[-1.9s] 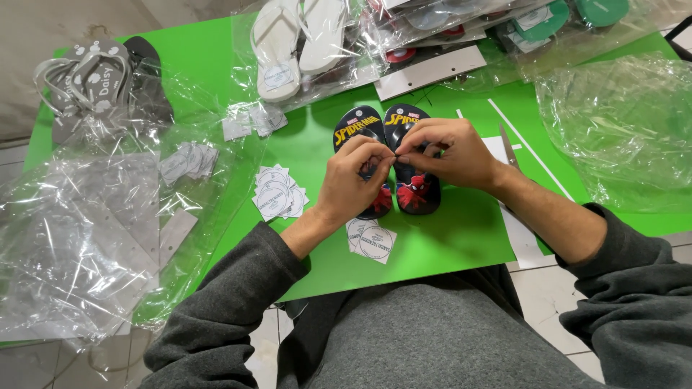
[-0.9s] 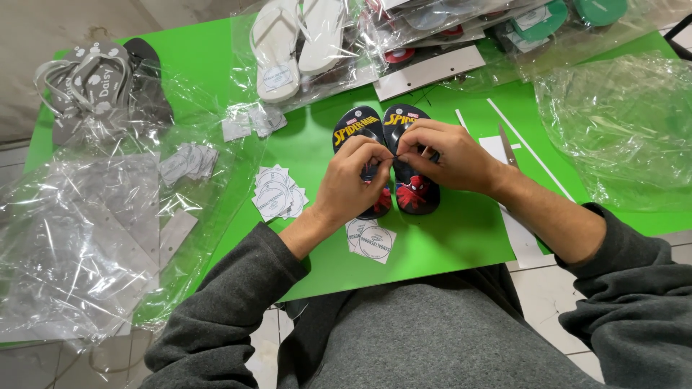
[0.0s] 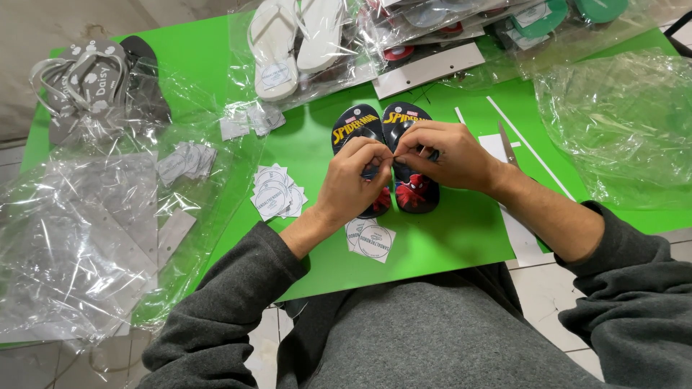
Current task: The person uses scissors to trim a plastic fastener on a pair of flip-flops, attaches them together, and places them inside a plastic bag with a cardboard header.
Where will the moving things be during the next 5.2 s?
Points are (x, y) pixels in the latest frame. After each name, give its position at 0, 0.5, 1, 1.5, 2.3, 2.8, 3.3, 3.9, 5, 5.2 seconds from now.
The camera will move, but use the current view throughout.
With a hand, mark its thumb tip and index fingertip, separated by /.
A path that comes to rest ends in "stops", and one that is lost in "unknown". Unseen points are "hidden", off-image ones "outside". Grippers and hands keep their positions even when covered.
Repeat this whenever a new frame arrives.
left hand: (386, 160)/(390, 160) (390, 160)/(393, 160) (387, 158)/(391, 157) (390, 159)/(392, 157) (392, 161)/(393, 159) (393, 159)/(392, 160) (394, 159)/(393, 159) (391, 161)/(392, 160) (377, 159)/(373, 159) (372, 156)/(365, 156)
right hand: (398, 153)/(399, 154) (398, 153)/(401, 152) (401, 152)/(401, 148) (402, 154)/(402, 152) (400, 158)/(402, 153) (399, 156)/(400, 154) (401, 154)/(402, 155) (402, 156)/(405, 157) (432, 123)/(431, 119) (430, 124)/(425, 120)

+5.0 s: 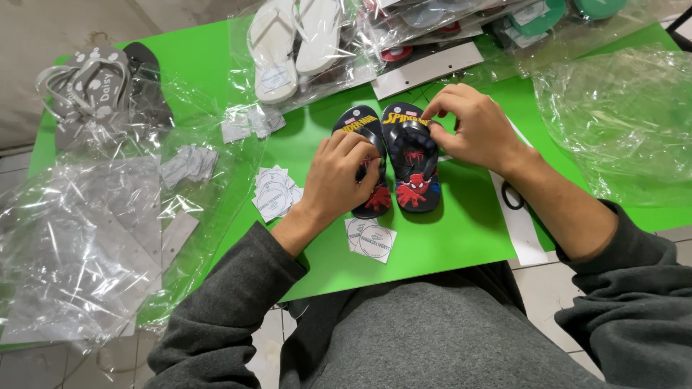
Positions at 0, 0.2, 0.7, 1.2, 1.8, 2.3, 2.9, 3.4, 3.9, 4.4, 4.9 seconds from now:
plain clear plastic bag: (94, 246) (94, 246) (94, 246) (94, 246) (95, 263) (72, 264) (8, 291) outside outside outside (18, 199)
left hand: (376, 160)/(373, 160) (372, 157)/(365, 157) (352, 190)/(342, 190) outside (34, 375)/(53, 364) (9, 375)/(4, 364) outside outside outside outside outside
right hand: (431, 124)/(430, 119) (429, 124)/(424, 120) (428, 131)/(419, 129) (430, 135)/(422, 130) (428, 137)/(415, 132) (429, 138)/(415, 132) (430, 140)/(413, 130) (430, 139)/(412, 131) (431, 137)/(416, 128) (429, 141)/(415, 133) (427, 144)/(413, 138)

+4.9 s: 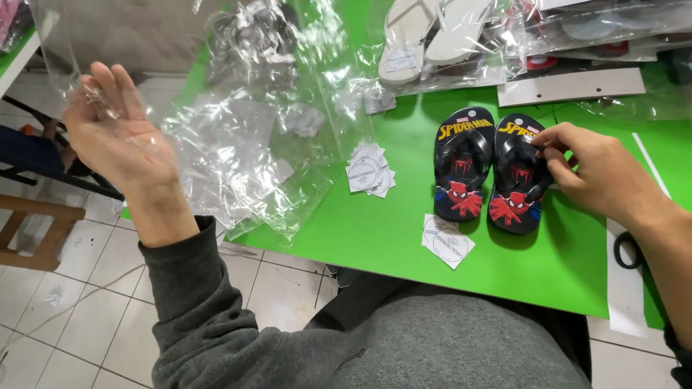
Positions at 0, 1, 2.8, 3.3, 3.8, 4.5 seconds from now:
clear plastic bag with white cardboard header: (161, 185) (161, 185) (129, 176) hidden hidden (371, 138)
plain clear plastic bag: (205, 97) (286, 108) stops
left hand: (78, 99)/(86, 90) (126, 189)/(133, 183) (9, 121)/(44, 138) unknown

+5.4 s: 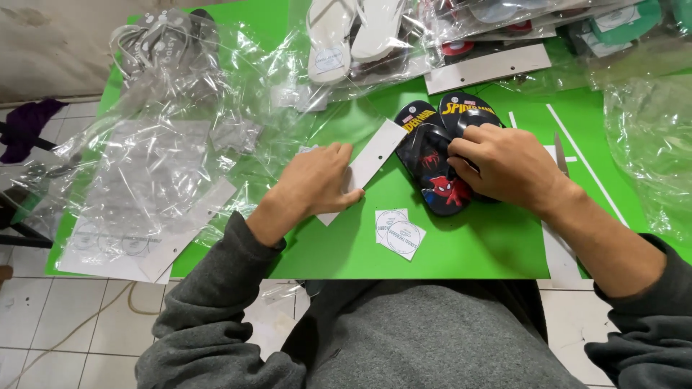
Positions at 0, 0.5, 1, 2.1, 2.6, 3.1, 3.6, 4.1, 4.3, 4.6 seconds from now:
pair of black Spider-Man flip-flops: (452, 153) (450, 152) (460, 144) (460, 187) (444, 196) (447, 189) (457, 187) (463, 180) stops
clear plastic bag with white cardboard header: (319, 135) (322, 136) (323, 137) (340, 141) (357, 141) (366, 137) (372, 138) (385, 137) (387, 135) (395, 140)
left hand: (359, 194)/(338, 169) (351, 193)/(343, 170) (352, 198)/(346, 172) (365, 181)/(365, 158) (369, 182)/(386, 144) (376, 186)/(403, 158) (391, 195)/(414, 156) (411, 199)/(434, 150) (418, 203)/(443, 151) (430, 207)/(460, 165)
right hand: (453, 161)/(461, 156) (450, 151)/(474, 147) (469, 137)/(487, 136) (489, 170)/(481, 165) (455, 189)/(462, 184) (447, 186)/(461, 180) (446, 185)/(455, 172) (461, 177)/(470, 169) (466, 174)/(477, 167) (463, 174)/(471, 169)

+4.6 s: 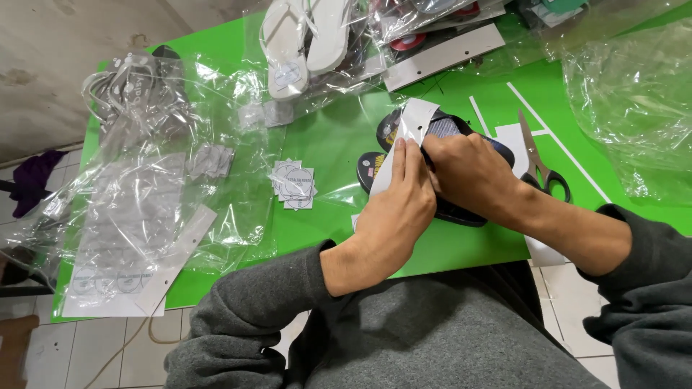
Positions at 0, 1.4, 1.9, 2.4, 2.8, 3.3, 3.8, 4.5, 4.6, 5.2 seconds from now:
pair of black Spider-Man flip-flops: (432, 168) (412, 175) (402, 176) (409, 178) (401, 180) (395, 179) (390, 177) (385, 180) (382, 179) (363, 169)
clear plastic bag with white cardboard header: (351, 146) (344, 151) (336, 153) (335, 154) (335, 148) (332, 149) (335, 145) (342, 140) stops
left hand: (398, 205)/(418, 160) (377, 235)/(392, 126) (374, 234)/(397, 130) (408, 244)/(403, 144) (414, 242)/(444, 214) (423, 248)/(443, 233) (423, 244)/(418, 192) (412, 248)/(358, 175) (405, 247)/(356, 175) (367, 233)/(342, 181)
right hand: (431, 167)/(439, 161) (409, 182)/(417, 169) (405, 181)/(399, 171) (441, 139)/(423, 102) (456, 209)/(399, 117) (458, 203)/(394, 134) (452, 227)/(394, 133) (450, 225)/(393, 128) (443, 223)/(394, 129) (425, 214)/(403, 133)

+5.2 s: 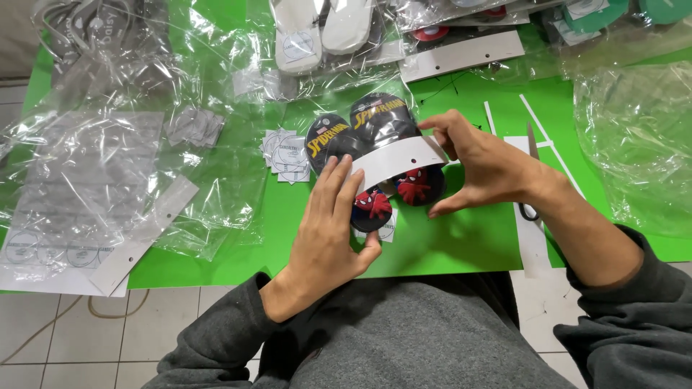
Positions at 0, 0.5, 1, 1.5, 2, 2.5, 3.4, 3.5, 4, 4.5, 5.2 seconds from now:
pair of black Spider-Man flip-flops: (376, 162) (374, 164) (376, 161) (393, 176) (393, 178) (391, 174) (395, 167) stops
clear plastic bag with white cardboard header: (362, 132) (364, 134) (371, 140) (390, 164) (395, 176) stops
left hand: (374, 230)/(360, 173) (377, 230)/(357, 168) (374, 227)/(362, 176) (378, 251)/(377, 213) (371, 249)/(379, 231) (347, 247)/(371, 232) (358, 246)/(363, 231) (361, 249)/(362, 230) (369, 260)/(369, 238) (375, 270)/(387, 251) (359, 270)/(357, 221)
right hand: (433, 217)/(424, 130) (429, 219)/(396, 139) (432, 223)/(411, 149) (452, 256)/(438, 183) (440, 265)/(452, 224) (460, 253)/(451, 232) (465, 260)/(472, 200) (486, 230)/(494, 184) (488, 151)/(469, 130) (505, 148)/(494, 138) (468, 233)/(474, 176)

